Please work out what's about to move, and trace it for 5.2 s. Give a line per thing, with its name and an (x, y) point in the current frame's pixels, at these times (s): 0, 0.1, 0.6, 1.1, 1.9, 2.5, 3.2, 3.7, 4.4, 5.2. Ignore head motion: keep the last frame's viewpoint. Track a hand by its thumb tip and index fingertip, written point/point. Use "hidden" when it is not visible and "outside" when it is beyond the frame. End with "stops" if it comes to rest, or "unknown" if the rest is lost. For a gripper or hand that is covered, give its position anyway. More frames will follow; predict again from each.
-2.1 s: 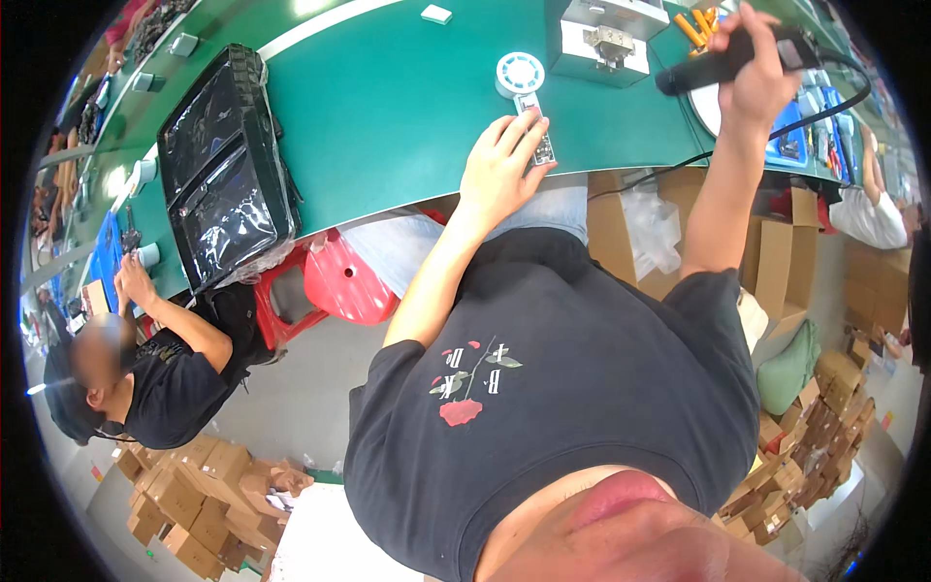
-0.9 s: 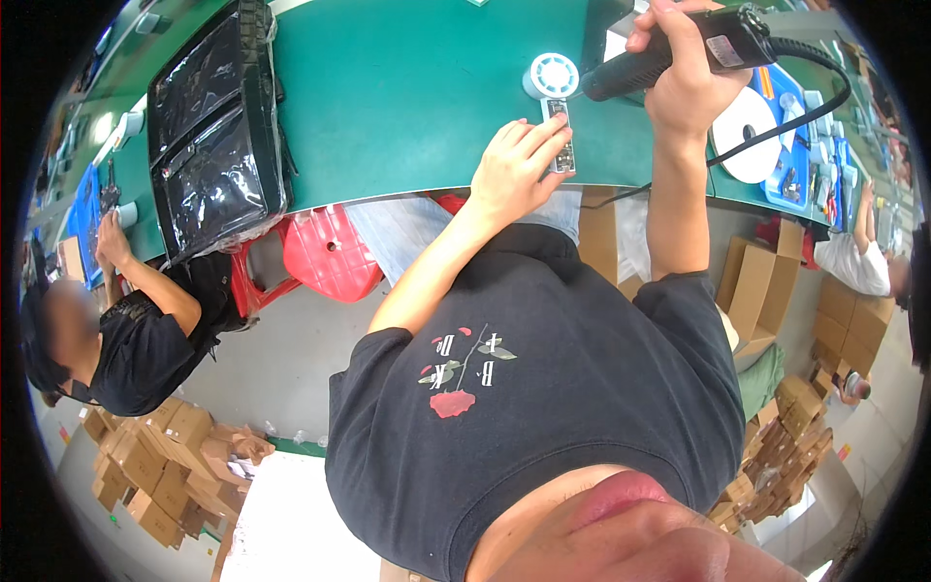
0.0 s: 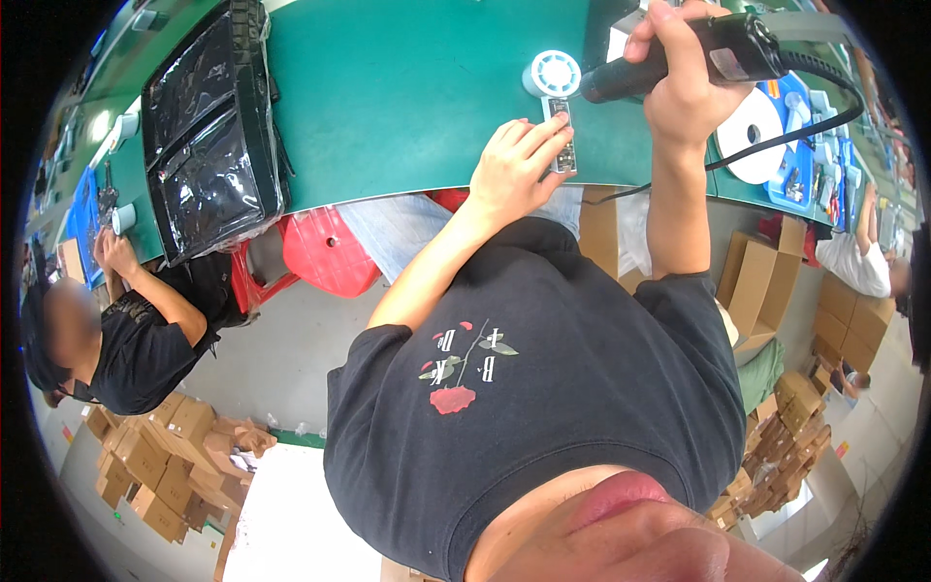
black corded electric screwdriver: (681, 63) (679, 65) (692, 75) (775, 72) (708, 160) (697, 161) (682, 177) (757, 129) (733, 146) (711, 165)
left hand: (565, 171)/(569, 133) (565, 172)/(569, 133) (559, 175)/(570, 133) (577, 165)/(584, 125) (564, 164)/(585, 130) (566, 161)/(587, 128) (560, 151)/(584, 128) (562, 145)/(584, 125) (563, 146)/(577, 118) (559, 141)/(572, 118)
right hand: (663, 8)/(684, 13) (657, 13)/(679, 19) (684, 24)/(692, 23) (803, 26)/(799, 28) (718, 121)/(722, 114) (706, 125)/(714, 116) (662, 148)/(686, 145) (787, 94)/(781, 83) (749, 104)/(746, 103) (721, 127)/(738, 122)

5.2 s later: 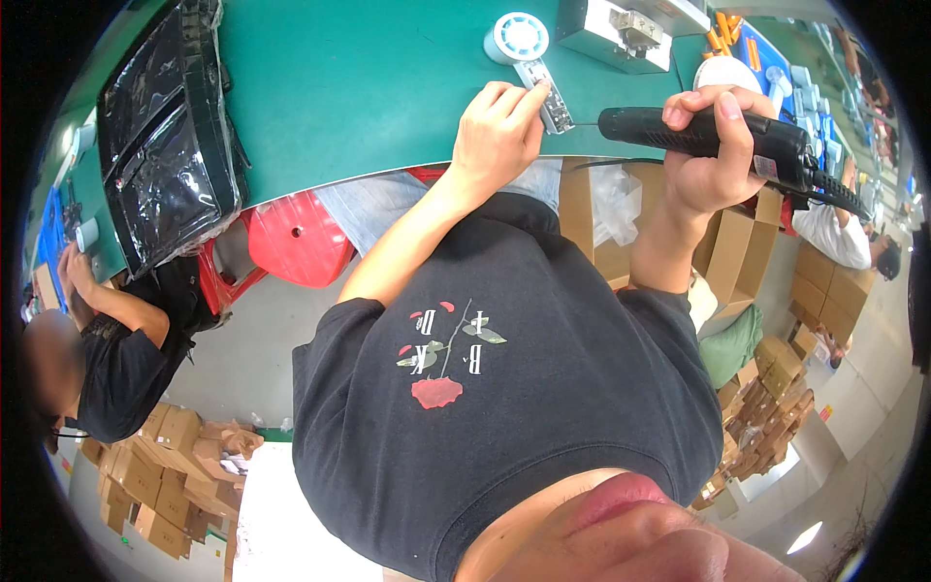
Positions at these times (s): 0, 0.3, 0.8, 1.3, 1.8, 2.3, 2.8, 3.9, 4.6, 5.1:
black corded electric screwdriver: (704, 135) (697, 137) (694, 134) (714, 108) (774, 48) (726, 49) (657, 20) (648, 26) outside outside
light blue handheld fan: (531, 68) (532, 69) (531, 69) (531, 65) (535, 66) (535, 67) (537, 67) (535, 66) (530, 65) (482, 26)
left hand: (532, 111)/(546, 87) (531, 114)/(546, 89) (532, 110)/(546, 88) (530, 111)/(547, 81) (529, 111)/(549, 82) (531, 114)/(549, 85) (534, 115)/(551, 85) (533, 115)/(550, 83) (551, 96)/(528, 84) (468, 39)/(486, 31)
right hand: (716, 97)/(733, 93) (710, 100)/(711, 96) (684, 99)/(698, 84) (727, 101)/(714, 48) (815, 32)/(798, 24) (741, 6)/(733, 1) outside outside unknown

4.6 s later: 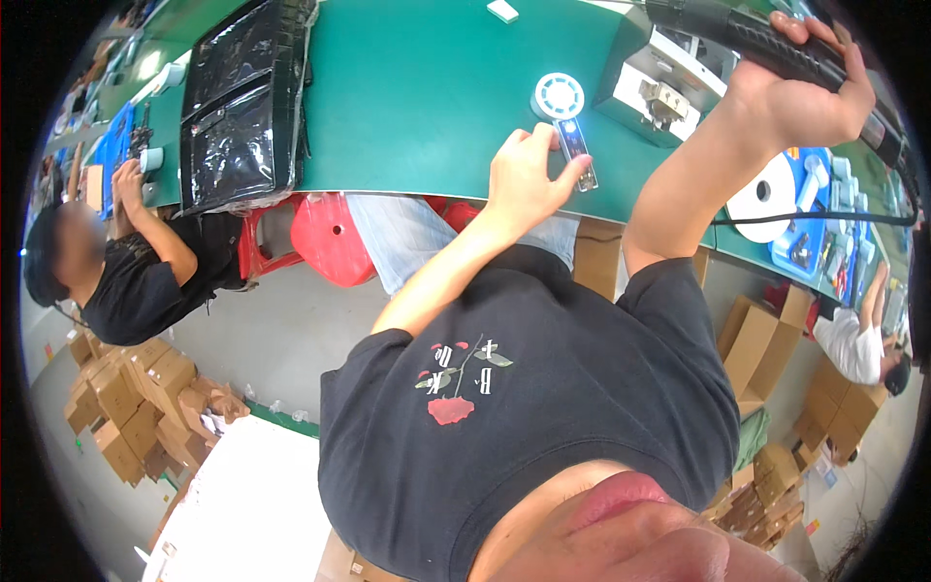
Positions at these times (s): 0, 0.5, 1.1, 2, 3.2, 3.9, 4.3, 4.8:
black corded electric screwdriver: (778, 52) (757, 53) outside outside outside outside outside outside
light blue handheld fan: (566, 127) (527, 83) hidden hidden outside outside stops
left hand: (580, 158)/(560, 144) (512, 93)/(531, 89) unknown

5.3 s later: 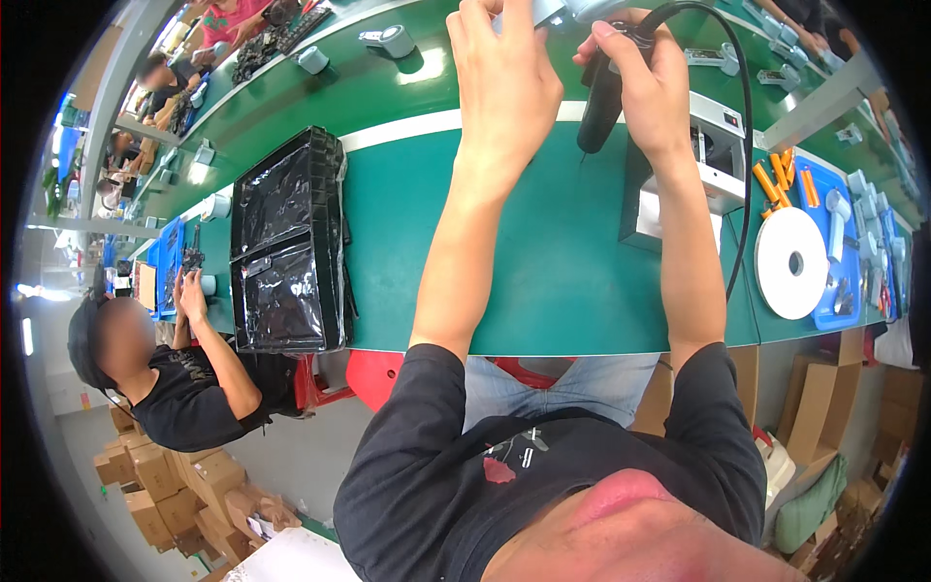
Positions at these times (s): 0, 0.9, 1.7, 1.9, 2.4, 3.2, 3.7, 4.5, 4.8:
black corded electric screwdriver: (605, 90) (610, 104) (608, 95) (611, 95) (612, 99) (611, 96) (614, 103) (603, 124) (600, 121)
light blue handheld fan: (553, 7) outside outside outside outside (572, 4) (591, 21) hidden hidden
left hand: (536, 34)/outside (545, 39)/outside (538, 32)/outside (540, 34)/outside (541, 40)/outside (542, 39)/outside (576, 43)/outside (467, 8)/outside (545, 30)/outside
right hand: (602, 25)/(603, 20) (639, 19)/(628, 26) (625, 15)/(618, 34) (632, 24)/(628, 22) (630, 29)/(647, 3) (619, 26)/(632, 2) (644, 32)/(655, 0) (627, 12)/outside (630, 25)/outside

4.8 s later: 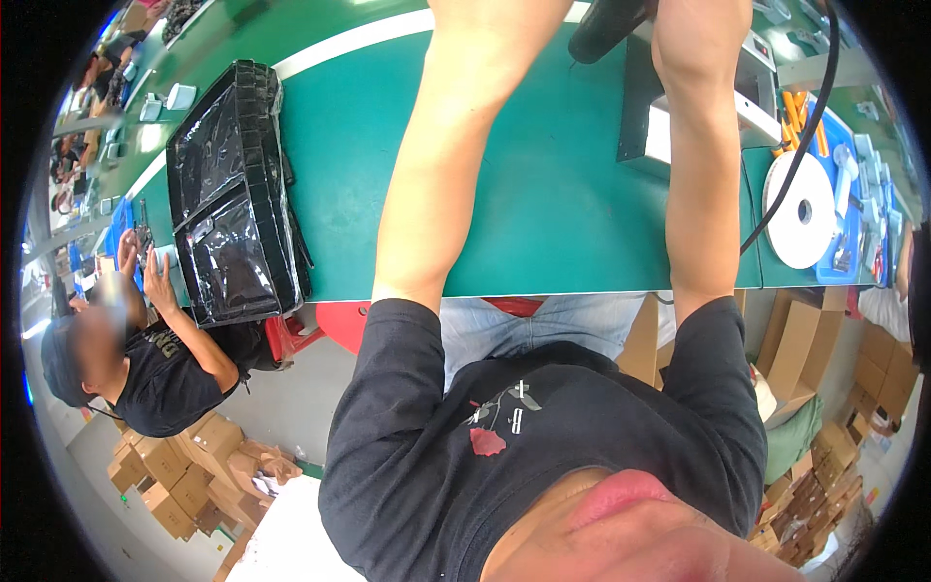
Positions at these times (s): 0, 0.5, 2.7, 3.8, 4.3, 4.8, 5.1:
black corded electric screwdriver: (614, 15) (624, 0) (670, 10) outside (658, 0) outside outside

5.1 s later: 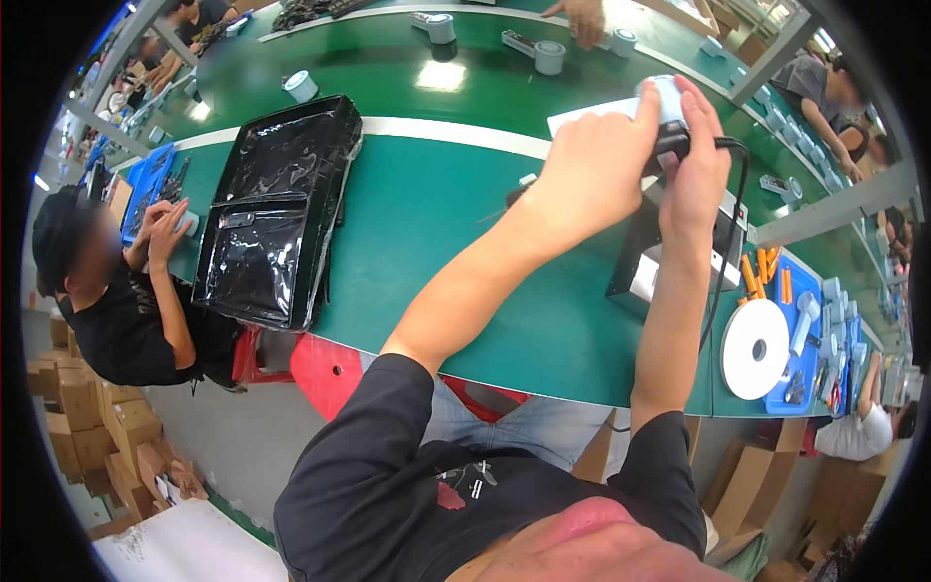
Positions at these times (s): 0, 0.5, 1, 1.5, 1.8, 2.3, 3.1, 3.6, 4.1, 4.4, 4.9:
black corded electric screwdriver: (611, 163) (537, 166) (543, 161) (561, 178) (558, 173) (561, 168) (591, 155) (590, 157) (576, 154) (568, 146) (561, 141)
light blue handheld fan: (633, 111) (578, 213) (573, 216) (568, 225) (568, 225) (568, 225) (568, 225) (568, 225) (568, 225) (568, 225) (554, 234)
left hand: (626, 164)/(644, 101) (562, 170)/(576, 144) (568, 177)/(576, 162) (580, 192)/(596, 163) (582, 187)/(596, 156) (577, 180)/(600, 143) (598, 181)/(628, 143) (577, 171)/(591, 150) (569, 166)/(595, 139) (566, 162)/(588, 141) (565, 157)/(587, 135)
right hand: (689, 97)/(675, 80) (644, 127)/(594, 170) (620, 147)/(585, 163) (667, 144)/(627, 147) (659, 151)/(622, 149) (617, 148)/(594, 159) (651, 142)/(620, 149) (609, 133)/(594, 149) (652, 157)/(610, 153) (619, 171)/(599, 149) (548, 176)/(559, 158)

